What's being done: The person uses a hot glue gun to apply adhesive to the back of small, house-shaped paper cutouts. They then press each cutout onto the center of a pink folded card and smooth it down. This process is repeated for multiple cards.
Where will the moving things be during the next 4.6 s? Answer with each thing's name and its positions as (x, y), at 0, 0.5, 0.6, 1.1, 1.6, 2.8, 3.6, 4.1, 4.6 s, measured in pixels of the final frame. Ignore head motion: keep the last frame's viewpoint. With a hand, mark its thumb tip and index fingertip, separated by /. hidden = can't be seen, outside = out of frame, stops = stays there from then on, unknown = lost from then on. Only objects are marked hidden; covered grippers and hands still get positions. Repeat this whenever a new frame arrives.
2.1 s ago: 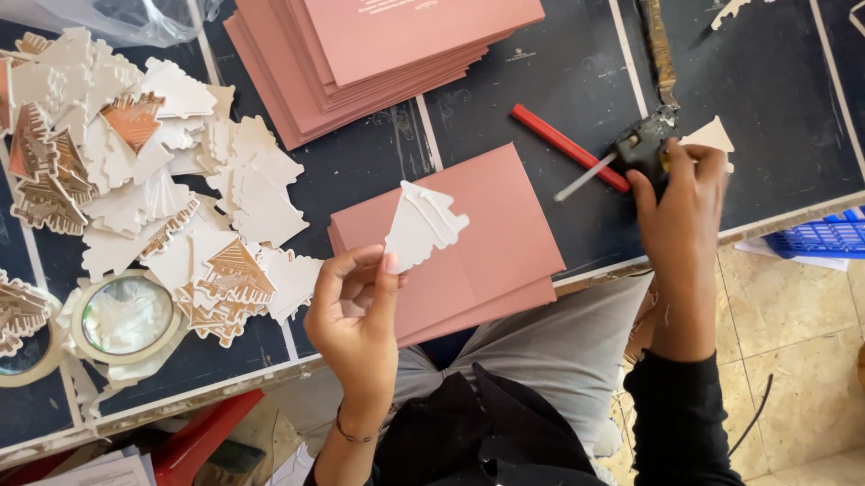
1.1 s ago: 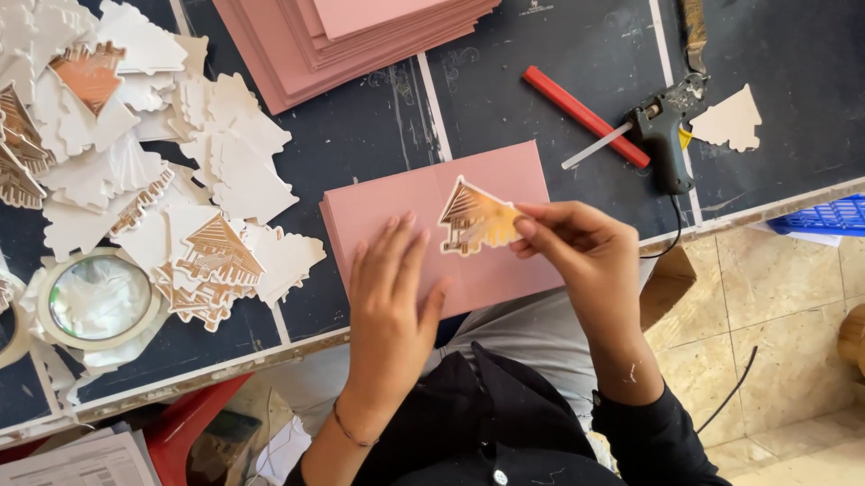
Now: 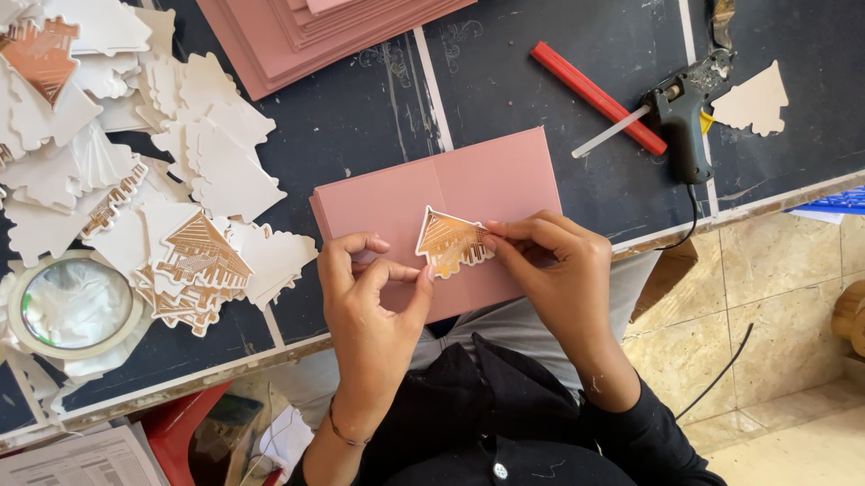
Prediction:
small stack of pink folded cards: (439, 225) (439, 225) (439, 225) (439, 225) (439, 225) (410, 248) outside hidden hidden
house-shaped paper cutout: (451, 242) (450, 241) (450, 241) (449, 242) (487, 249) (420, 262) outside hidden hidden
left hand: (428, 266)/(413, 283) (427, 265)/(414, 285) (427, 266)/(415, 285) (429, 268)/(403, 286) (537, 200)/(504, 99) (293, 212)/(311, 270) (725, 235)/(705, 138) outside outside
right hand: (485, 238)/(489, 225) (486, 240)/(491, 228) (486, 239)/(491, 228) (482, 237)/(507, 234) (612, 194)/(624, 180) (591, 253)/(637, 197) outside unknown

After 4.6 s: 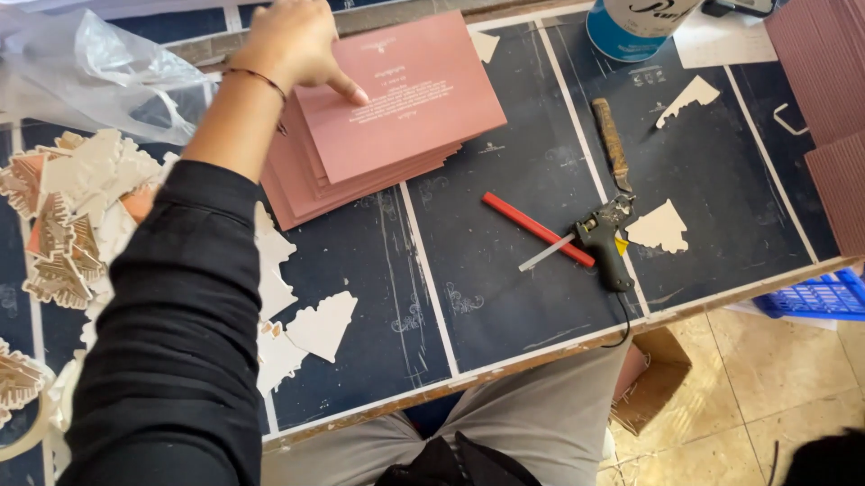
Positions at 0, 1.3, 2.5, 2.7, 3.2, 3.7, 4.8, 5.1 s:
black hot glue gun: (601, 238) (601, 238) (584, 329) (519, 375) (505, 375) (516, 384) (609, 233) (608, 244)
pink folded card: (399, 94) (425, 343) stops
house-shaped paper cutout: hidden hidden (397, 334) (410, 339) (411, 346) (410, 334) (391, 308) (408, 317)
left hand: (366, 104)/(319, 58) (411, 421)/(389, 385) (377, 352)/(373, 350) (395, 359)/(392, 353) (399, 363)/(397, 355) (392, 353)/(387, 344) (373, 336)/(371, 321) (396, 347)/(388, 340)
right hand: (823, 245)/(830, 240) (631, 320)/(629, 286) (570, 375)/(555, 333) (496, 399)/(493, 382) (481, 393)/(505, 383) (489, 399)/(525, 400) (604, 256)/(629, 226) (447, 369)/(453, 339)

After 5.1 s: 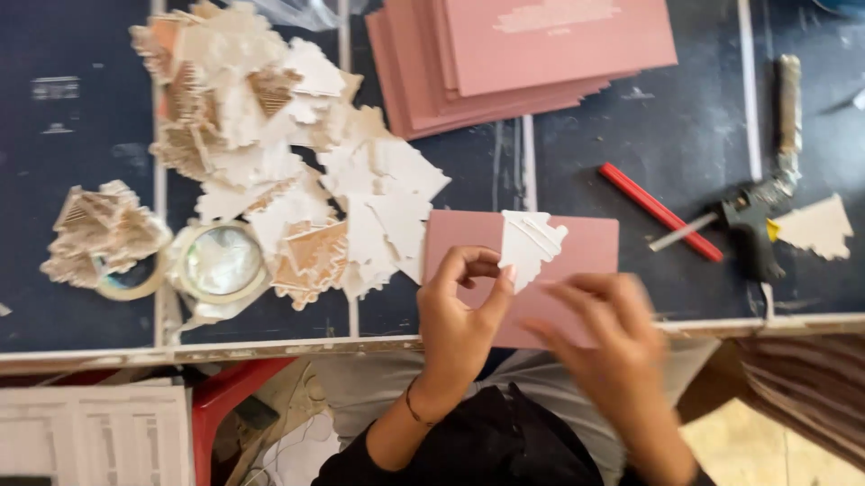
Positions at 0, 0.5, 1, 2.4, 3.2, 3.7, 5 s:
house-shaped paper cutout: (528, 244) (554, 264) (535, 284) (531, 286) (534, 283) (532, 283) (527, 283)
left hand: (509, 272)/(500, 264) (515, 287)/(504, 281) (512, 294)/(501, 297) (508, 299)/(498, 296) (511, 294)/(498, 294) (505, 295)/(496, 297) (507, 298)/(485, 305)
right hand: (548, 308)/(566, 279) (587, 285)/(593, 271) (569, 292)/(573, 283) (567, 293)/(569, 283) (569, 292)/(571, 286) (563, 290)/(568, 289) (562, 292)/(566, 293)

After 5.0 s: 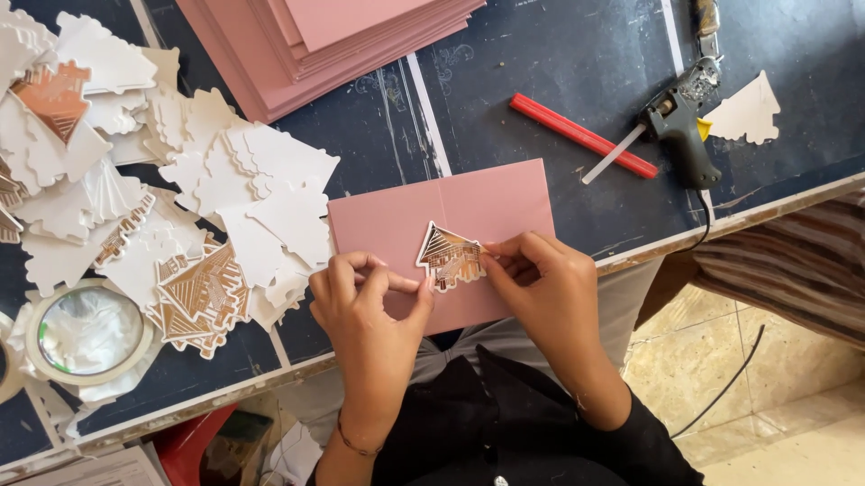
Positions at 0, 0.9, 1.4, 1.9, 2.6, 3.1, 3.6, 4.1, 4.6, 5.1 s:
black hot glue gun: (677, 124) (683, 112) (766, 123) (856, 197) (748, 207) (709, 221) (491, 285) (380, 255) (477, 336) (500, 332)
house-shaped paper cutout: (450, 258) (469, 268) (469, 268) (469, 268) hidden hidden hidden hidden hidden hidden
pink folded card: (358, 16) (358, 16) hidden hidden (450, 256) stops
house-shaped paper cutout: hidden hidden hidden hidden hidden hidden (375, 348) (362, 330) (348, 309) (367, 306)
house-shaped paper cutout: hidden hidden hidden hidden hidden hidden (406, 314) (313, 346) stops
left hand: (431, 281)/(407, 299) (535, 230)/(480, 127) unknown
right hand: (487, 260)/(492, 260) (679, 155)/(714, 110) (732, 157)/(755, 133) outside/(817, 185) (753, 225)/(707, 220) (695, 244)/(659, 240) (435, 350)/(454, 321) (366, 281)/(348, 289) (440, 358)/(472, 334) (465, 343)/(504, 334)

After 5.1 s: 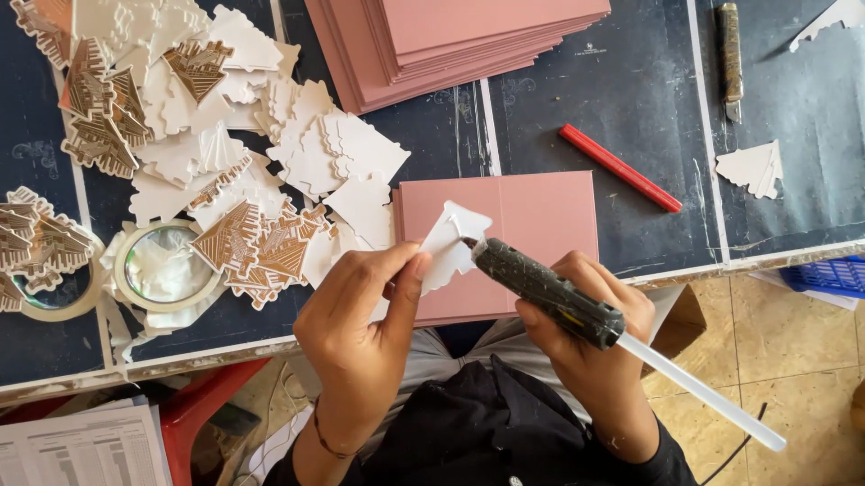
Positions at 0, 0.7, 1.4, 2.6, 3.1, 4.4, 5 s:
black hot glue gun: (549, 292) (568, 278) (742, 169) (681, 176) stops
house-shaped paper cutout: (450, 246) (467, 245) (459, 210) (516, 247) (501, 254) (496, 254) (520, 255)
left hand: (420, 259)/(415, 251) (438, 257)/(432, 250) (443, 236)/(441, 233) (479, 263)/(463, 264) (481, 268)/(461, 283) (478, 277)/(450, 279) (576, 258)/(550, 151)
right hand: (519, 297)/(546, 304) (542, 280)/(574, 300) (718, 197)/(759, 176) (554, 255)/(550, 255) (533, 257)/(540, 243) (529, 255)/(533, 249) (702, 209)/(724, 181)

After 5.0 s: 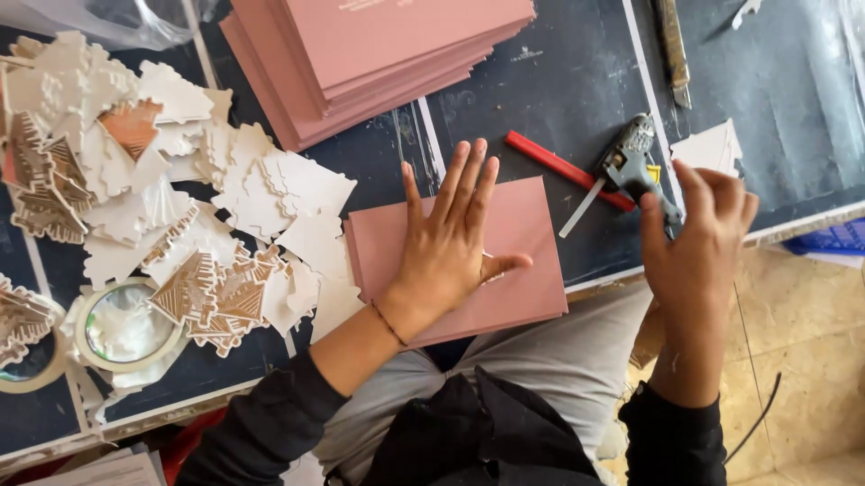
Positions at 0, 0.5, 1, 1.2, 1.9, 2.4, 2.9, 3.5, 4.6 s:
black hot glue gun: (632, 165) (634, 167) (759, 209) (728, 257) (675, 235) (557, 303) (538, 308) (526, 319) (590, 251)
pink folded card: (412, 34) (414, 10) (473, 17) (452, 244) (449, 251) stops
house-shaped paper cutout: (186, 288) (186, 288) (186, 288) (186, 288) (171, 289) (368, 279) (440, 264) (436, 258) (434, 244)
left hand: (538, 261)/(493, 159) (392, 8)/outside (395, 99)/(415, 87) (445, 268)/(445, 271) (202, 295)/(142, 296) (346, 282)/(332, 272) (416, 289)/(391, 263) (405, 287)/(379, 266) (404, 266)/(381, 246)
right hand: (655, 199)/(673, 168) (633, 199)/(652, 163) (764, 222)/(753, 194) (755, 235)/(744, 214) (689, 257)/(657, 242) (535, 326)/(535, 297) (512, 316)/(526, 310) (501, 323)/(534, 328) (573, 258)/(604, 257)

